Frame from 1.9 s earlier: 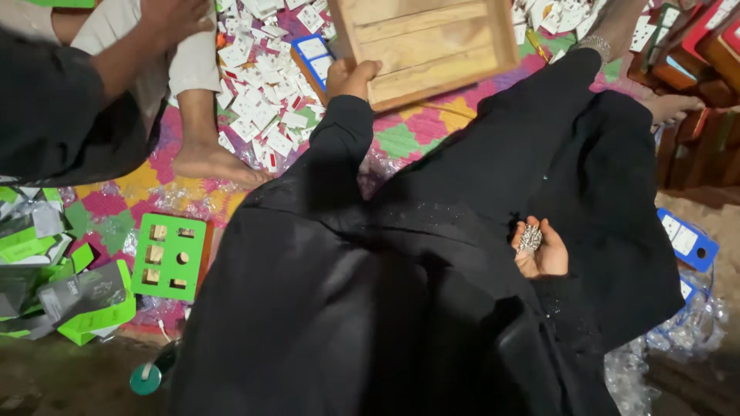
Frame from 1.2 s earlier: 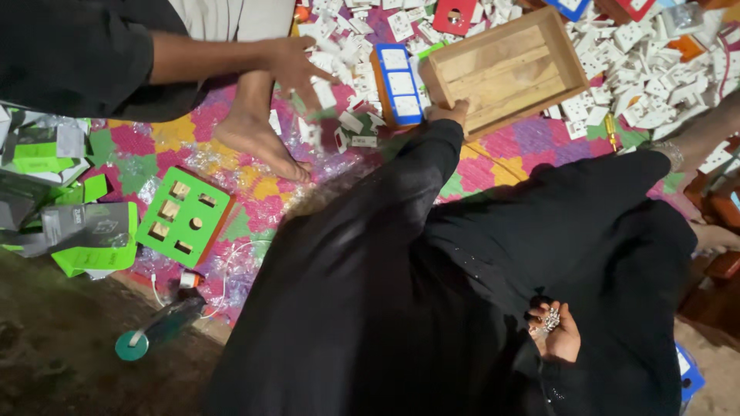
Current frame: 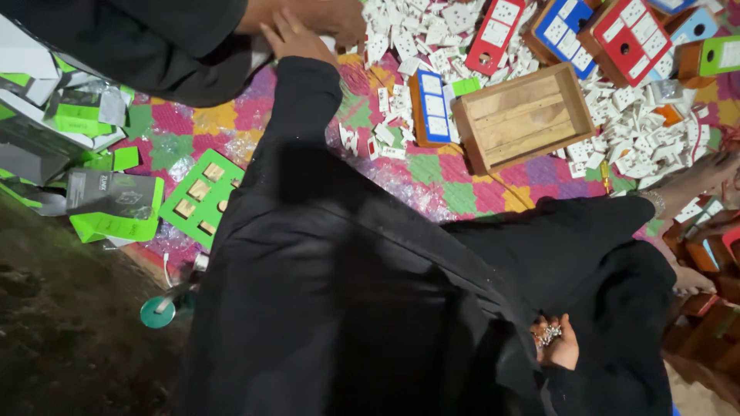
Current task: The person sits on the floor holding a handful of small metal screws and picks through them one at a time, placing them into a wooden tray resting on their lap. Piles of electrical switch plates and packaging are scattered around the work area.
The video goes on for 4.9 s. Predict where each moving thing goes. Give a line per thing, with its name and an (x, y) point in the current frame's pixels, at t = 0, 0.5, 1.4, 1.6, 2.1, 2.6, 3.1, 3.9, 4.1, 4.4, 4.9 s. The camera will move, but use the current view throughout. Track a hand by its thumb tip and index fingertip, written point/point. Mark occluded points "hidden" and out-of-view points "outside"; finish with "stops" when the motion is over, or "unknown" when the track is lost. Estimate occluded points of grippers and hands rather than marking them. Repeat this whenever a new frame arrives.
handful of small metal screws: (550, 334) (557, 337) (561, 351) (562, 352) (562, 337) (575, 296) (551, 264) (568, 207) (560, 200) (575, 245) (573, 249)
left hand: (340, 39)/(309, 14) (417, 195)/(413, 189) (403, 223)/(401, 218) (418, 225)/(429, 210) (388, 218)/(395, 197) (380, 217)/(397, 203) (380, 219)/(392, 210) (375, 223)/(385, 215) (378, 215)/(386, 207) (385, 208)/(390, 200) (386, 175)/(376, 170)
right hand: (570, 307)/(555, 321) (581, 314)/(567, 322) (588, 340)/(572, 347) (589, 340)/(573, 348) (590, 324)/(574, 332) (597, 275)/(585, 287) (568, 239)/(560, 252) (589, 182)/(579, 198) (580, 173)/(569, 190) (593, 215)/(583, 229) (593, 220)/(583, 240)

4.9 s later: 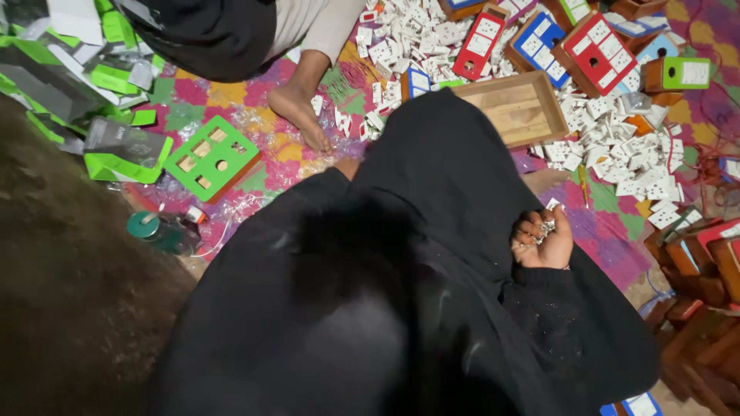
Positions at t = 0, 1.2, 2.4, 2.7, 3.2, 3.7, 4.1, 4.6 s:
handful of small metal screws: (542, 230) (516, 218) (501, 148) (494, 145) hidden hidden hidden (490, 137)
left hand: (371, 156)/(364, 154) (497, 190)/(492, 191) (490, 141)/(506, 143) (486, 132)/(503, 138) (496, 114)/(511, 116) (494, 121)/(508, 127) (499, 116)/(513, 125) (496, 113)/(505, 127)
right hand: (561, 201)/(551, 219) (534, 201)/(524, 210) (540, 126)/(521, 132) (527, 125)/(531, 125) (496, 111)/(495, 101) (499, 102)/(494, 95) (490, 110)/(490, 98) (528, 159)/(530, 137)

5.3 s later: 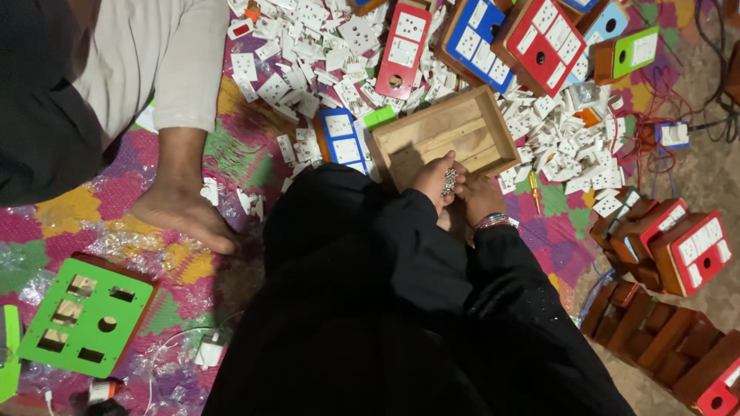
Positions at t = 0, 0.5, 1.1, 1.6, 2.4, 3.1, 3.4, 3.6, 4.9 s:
wooden tray: (445, 142) (453, 177) (488, 230) (471, 220) (480, 214) stops
handful of small metal screws: (450, 180) (445, 183) (434, 207) (454, 225) (454, 227) (455, 228) (442, 225) (430, 225) (445, 241)
left hand: (452, 152)/(460, 169) (450, 156)/(455, 172) (443, 185)/(447, 202) (455, 195)/(461, 209) (469, 202)/(476, 220) (470, 196)/(474, 214) (457, 203)/(458, 218) (438, 206)/(437, 221) (463, 220)/(457, 238)
right hand: (457, 190)/(457, 184) (437, 225)/(441, 218) (453, 275)/(451, 256) (443, 271)/(449, 258) (451, 240)/(457, 228) (479, 232)/(481, 235) (545, 245)/(544, 237) (567, 254)/(571, 250) (465, 233)/(470, 230)

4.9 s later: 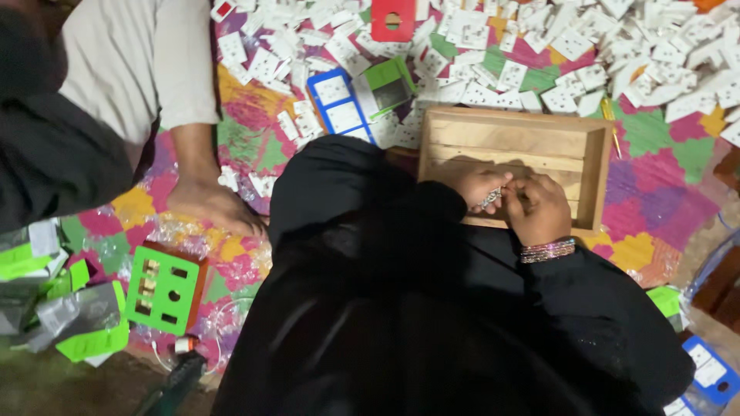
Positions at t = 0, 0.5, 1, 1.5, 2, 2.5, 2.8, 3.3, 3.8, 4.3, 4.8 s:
handful of small metal screws: (490, 199) (499, 184) (498, 186) (497, 189) (501, 188) (491, 195) (486, 199) (481, 199) (482, 199) (481, 196) (471, 164)
left hand: (512, 172)/(506, 194) (525, 163)/(529, 176) (531, 165)/(529, 171) (532, 170)/(527, 171) (527, 169)/(526, 177) (517, 177)/(513, 186) (505, 180)/(502, 190) (495, 188)/(502, 194) (496, 191)/(505, 197) (499, 186)/(505, 192) (478, 146)/(484, 158)
right hand: (508, 190)/(514, 185) (534, 176)/(540, 181) (528, 179)/(530, 181) (524, 178)/(530, 174) (524, 179)/(529, 179) (521, 185)/(524, 182) (515, 194)/(520, 192) (521, 193)/(526, 193) (522, 191)/(528, 193) (519, 191)/(527, 195) (547, 192)/(544, 185)

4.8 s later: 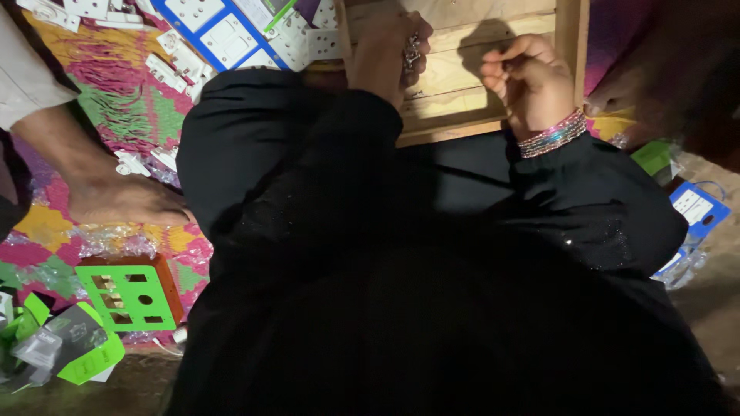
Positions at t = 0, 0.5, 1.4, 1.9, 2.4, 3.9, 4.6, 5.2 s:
handful of small metal screws: (412, 52) (423, 61) (432, 86) (445, 109) hidden hidden hidden hidden
left hand: (415, 23)/(427, 38) (425, 26)/(437, 38) (446, 56)/(450, 67) (467, 87)/(460, 97) (473, 73)/(478, 73) (472, 59)/(467, 71) (451, 72)/(461, 80) (448, 78)/(463, 79)
right hand: (512, 62)/(507, 54) (422, 97)/(420, 91) (459, 66)/(460, 58) (476, 84)/(481, 83) (495, 69)/(500, 63) (484, 69)/(488, 65) stops

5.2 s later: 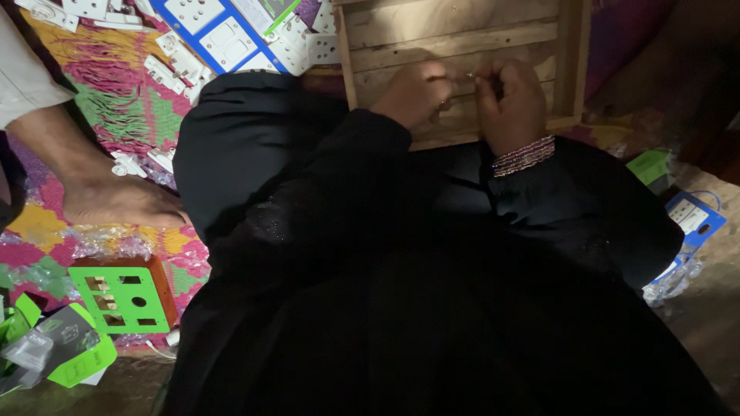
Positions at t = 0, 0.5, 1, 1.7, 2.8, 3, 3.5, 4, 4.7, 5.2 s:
handful of small metal screws: hidden hidden hidden hidden (437, 116) (435, 120) (429, 100) hidden hidden (434, 99)
left hand: (448, 85)/(462, 86) (448, 85)/(467, 81) (447, 85)/(462, 86) (461, 85)/(459, 90) (453, 97)/(453, 117) (456, 98)/(456, 114) (449, 79)/(447, 83) (450, 81)/(449, 81) (453, 78)/(449, 87) (457, 77)/(457, 90)
right hand: (481, 79)/(486, 77) (483, 77)/(489, 79) (485, 77)/(488, 79) (475, 83)/(483, 87) (464, 102)/(459, 99) (462, 109)/(455, 104) (470, 87)/(474, 80) (463, 86)/(469, 80) (466, 85)/(471, 84) (479, 81)/(482, 80)

